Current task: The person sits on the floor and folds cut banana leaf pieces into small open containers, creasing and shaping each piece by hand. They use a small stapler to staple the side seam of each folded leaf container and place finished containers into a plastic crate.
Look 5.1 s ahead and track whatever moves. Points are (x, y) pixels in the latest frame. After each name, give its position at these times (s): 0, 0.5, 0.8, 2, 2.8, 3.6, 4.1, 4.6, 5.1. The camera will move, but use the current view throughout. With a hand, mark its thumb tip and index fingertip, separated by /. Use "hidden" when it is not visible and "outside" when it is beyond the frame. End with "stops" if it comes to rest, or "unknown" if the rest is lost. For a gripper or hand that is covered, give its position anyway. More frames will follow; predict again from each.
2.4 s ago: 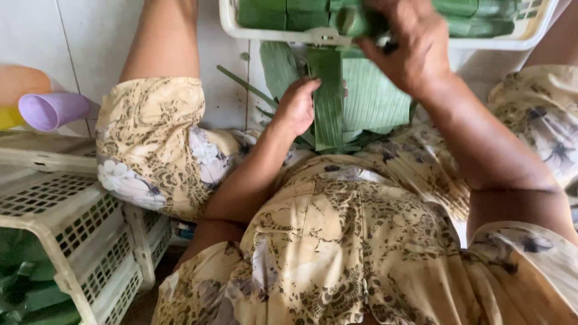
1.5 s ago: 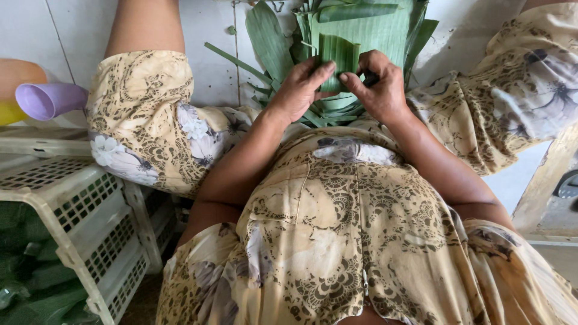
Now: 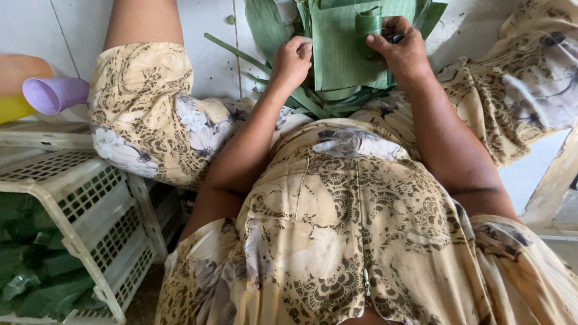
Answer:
small banana leaf strip: (368, 33) (354, 41) (353, 39) hidden hidden hidden hidden hidden hidden
large banana leaf piece: (341, 50) (342, 49) (342, 45) (382, 57) (408, 69) (368, 107) (352, 112) (348, 122) (347, 120)
small teal stapler: (394, 38) (378, 44) (378, 45) (370, 62) (352, 70) (379, 58) (369, 88) (368, 73) (377, 76)
left hand: (316, 39)/(316, 37) (321, 40)/(313, 45) (310, 38)/(305, 41) (326, 60)/(327, 39) (338, 66)/(324, 24) (340, 65)/(341, 46) (332, 58)/(339, 53) (335, 65)/(336, 58) (334, 60)/(340, 61)
right hand: (367, 40)/(374, 29) (358, 44)/(362, 35) (357, 45)/(364, 33) (340, 65)/(345, 47) (328, 78)/(341, 47) (354, 52)/(353, 43) (356, 54)/(355, 55) (345, 72)/(352, 60) (353, 71)/(351, 67)

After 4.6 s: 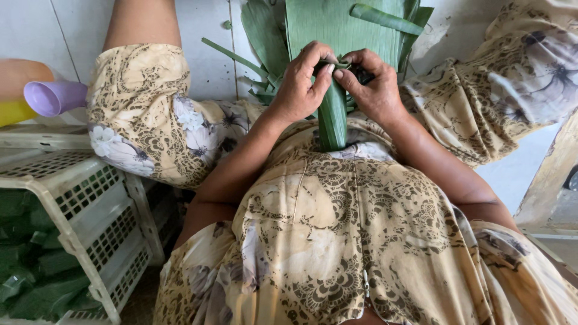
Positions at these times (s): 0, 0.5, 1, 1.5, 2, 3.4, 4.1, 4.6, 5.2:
large banana leaf piece: (331, 105) (335, 107) (335, 107) (320, 103) (315, 116) (337, 92) (329, 124) (331, 122) (334, 107)
small teal stapler: (360, 75) (369, 78) (368, 74) (351, 110) (347, 94) (379, 101) (362, 103) (363, 109) (372, 85)
left hand: (328, 67)/(329, 60) (328, 63)/(333, 64) (341, 64)/(335, 69) (328, 57)/(334, 67) (341, 77)/(331, 77) (341, 94)/(335, 63) (318, 104)/(325, 98) (331, 116)/(320, 97) (326, 85)/(335, 88)
right hand: (338, 74)/(345, 63) (346, 73)/(344, 69) (348, 65)/(350, 66) (349, 88)/(342, 79) (336, 107)/(346, 74) (355, 96)/(358, 89) (341, 97)/(339, 91) (339, 108)/(340, 101) (345, 80)/(348, 83)

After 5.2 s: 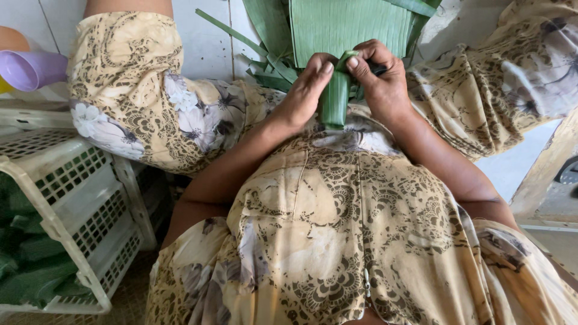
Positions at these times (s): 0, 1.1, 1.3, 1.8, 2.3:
large banana leaf piece: (336, 92) (315, 110) (311, 119) (306, 115) (304, 115)
small teal stapler: (377, 70) (336, 93) stops
left hand: (329, 68)/(338, 72) (329, 77)/(323, 78) (329, 82)/(321, 81) (323, 77)/(321, 75) (322, 77)/(318, 81)
right hand: (349, 63)/(352, 67) (328, 106)/(340, 83) (326, 103)/(341, 90) (326, 104)/(337, 83) (328, 95)/(338, 79)

